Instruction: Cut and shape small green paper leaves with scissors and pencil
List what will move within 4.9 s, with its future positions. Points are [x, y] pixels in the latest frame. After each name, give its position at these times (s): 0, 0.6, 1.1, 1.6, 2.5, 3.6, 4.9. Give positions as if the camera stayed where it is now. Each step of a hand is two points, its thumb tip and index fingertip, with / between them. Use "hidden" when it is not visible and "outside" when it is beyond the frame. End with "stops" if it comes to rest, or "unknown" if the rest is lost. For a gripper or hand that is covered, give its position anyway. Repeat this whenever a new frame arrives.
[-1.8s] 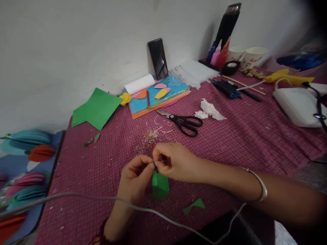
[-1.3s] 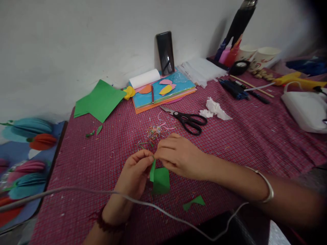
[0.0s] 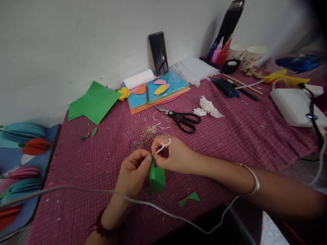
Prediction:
small green paper strip: [152, 167] [150, 171] [151, 162] [155, 168] [155, 170] [159, 172] [153, 163]
white plastic floss pick: [162, 147] [163, 166] hidden hidden hidden hidden [157, 155]
left hand: [153, 156]/[151, 162] [154, 158]/[151, 162] [150, 158]/[150, 161] [156, 162]/[152, 165] [154, 164]/[153, 169] [157, 162]/[157, 165] [150, 161]/[151, 167]
right hand: [157, 156]/[155, 156] [153, 160]/[154, 163] [154, 157]/[155, 157] [157, 159]/[158, 160] [158, 161]/[157, 161] [161, 158]/[162, 162] [158, 150]/[154, 152]

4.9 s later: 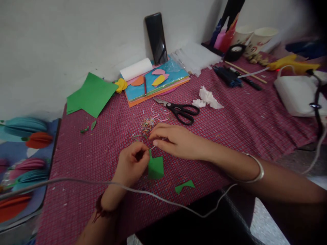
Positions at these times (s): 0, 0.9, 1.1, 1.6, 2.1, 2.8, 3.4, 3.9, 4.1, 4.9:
small green paper strip: [150, 154] [152, 160] [154, 162] [156, 163] [155, 166] [151, 164] [155, 162] [153, 162] [151, 160] [155, 157]
white plastic floss pick: [154, 146] hidden hidden hidden hidden [156, 150] [155, 150] [153, 150] [153, 150] [172, 160]
left hand: [148, 152]/[149, 158] [149, 151]/[147, 157] [153, 153]/[150, 159] [155, 157]/[153, 162] [156, 157]/[153, 161] [151, 159]/[149, 163] [153, 153]/[152, 159] [151, 157]/[148, 158] [150, 152]/[148, 156] [155, 154]/[153, 156]
right hand: [155, 141]/[151, 143] [152, 151]/[153, 151] [155, 153]/[154, 153] [158, 156]/[158, 156] [159, 154]/[157, 158] [157, 154]/[154, 156] [156, 150]/[157, 153] [151, 156]/[149, 158] [155, 144]/[151, 144] [156, 153]/[155, 152]

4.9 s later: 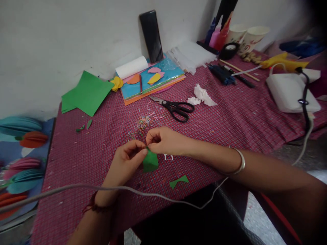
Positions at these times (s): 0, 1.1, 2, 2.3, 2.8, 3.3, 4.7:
small green paper strip: [149, 153] [146, 162] [148, 153] [148, 158] [147, 159] [146, 150] [150, 155]
left hand: [149, 150]/[147, 152] [147, 154]/[145, 155] [151, 154]/[147, 158] [152, 155]/[149, 159] [147, 151]/[146, 154] [146, 150]/[147, 153] [148, 149]/[149, 154]
right hand: [151, 149]/[149, 148] [146, 155]/[150, 156] [152, 149]/[153, 152] [151, 150]/[152, 153] [148, 151]/[149, 153] [151, 145]/[150, 147] [153, 148]/[154, 151]

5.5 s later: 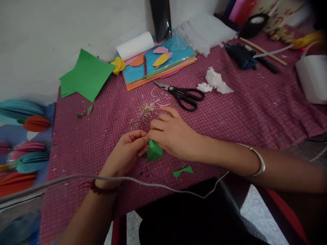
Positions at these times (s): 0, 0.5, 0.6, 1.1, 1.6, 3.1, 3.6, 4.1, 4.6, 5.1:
small green paper strip: [151, 144] [145, 138] [147, 139] [152, 141] [149, 144] [149, 145] [151, 140] [152, 145] [151, 140] [152, 143]
white plastic floss pick: hidden [156, 135] [149, 134] hidden hidden hidden hidden hidden hidden hidden
left hand: [151, 140]/[149, 143] [146, 136]/[144, 140] [146, 137]/[146, 141] [152, 139]/[151, 144] [150, 139]/[148, 144] [150, 142]/[150, 146] [149, 138]/[150, 147] [153, 140]/[151, 147] [151, 140]/[150, 146] [153, 136]/[150, 147]
right hand: [151, 137]/[151, 138] [152, 138]/[149, 137] [152, 135]/[149, 135] [156, 136]/[155, 139] [150, 140]/[153, 143] [151, 141]/[156, 144] [154, 137]/[155, 139] [154, 138]/[157, 142] stops

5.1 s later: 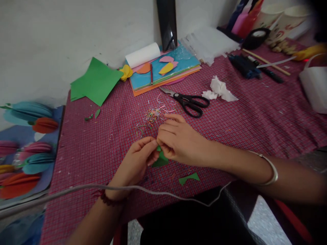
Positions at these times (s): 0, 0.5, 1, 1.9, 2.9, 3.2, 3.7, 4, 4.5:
left hand: [160, 142]/[157, 153] [158, 144]/[156, 152] [162, 142]/[159, 151] [165, 148]/[158, 152] [162, 147]/[159, 151] [159, 149]/[155, 153] [158, 149]/[154, 152] [162, 151]/[158, 155] [154, 143]/[151, 145]
right hand: [163, 142]/[163, 147] [162, 141]/[162, 146] [166, 145]/[166, 145] [155, 154]/[167, 149] [167, 144]/[168, 145] [172, 138]/[170, 143] [162, 142]/[166, 143] [162, 153]/[165, 152] [165, 146]/[165, 148]

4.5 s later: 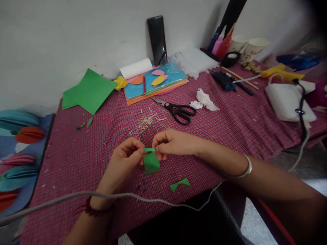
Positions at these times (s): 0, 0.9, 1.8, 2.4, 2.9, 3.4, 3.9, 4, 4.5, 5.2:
small green paper strip: [149, 150] [144, 145] [118, 137] [112, 136] [112, 137] [114, 137] stops
black-handled scissors: [174, 109] [174, 109] [174, 109] [155, 143] [154, 146] stops
left hand: [146, 150]/[143, 152] [149, 146]/[145, 150] [118, 139]/[117, 141] [117, 138]/[114, 140] [119, 138]/[116, 141] [120, 137]/[118, 140] [117, 140]/[116, 142] [119, 141]/[118, 143] stops
right hand: [156, 153]/[156, 154] [147, 151]/[152, 152] [180, 118]/[177, 110] [160, 160]/[144, 141] [158, 161]/[143, 144] [160, 158]/[145, 144] [159, 162]/[144, 145] stops

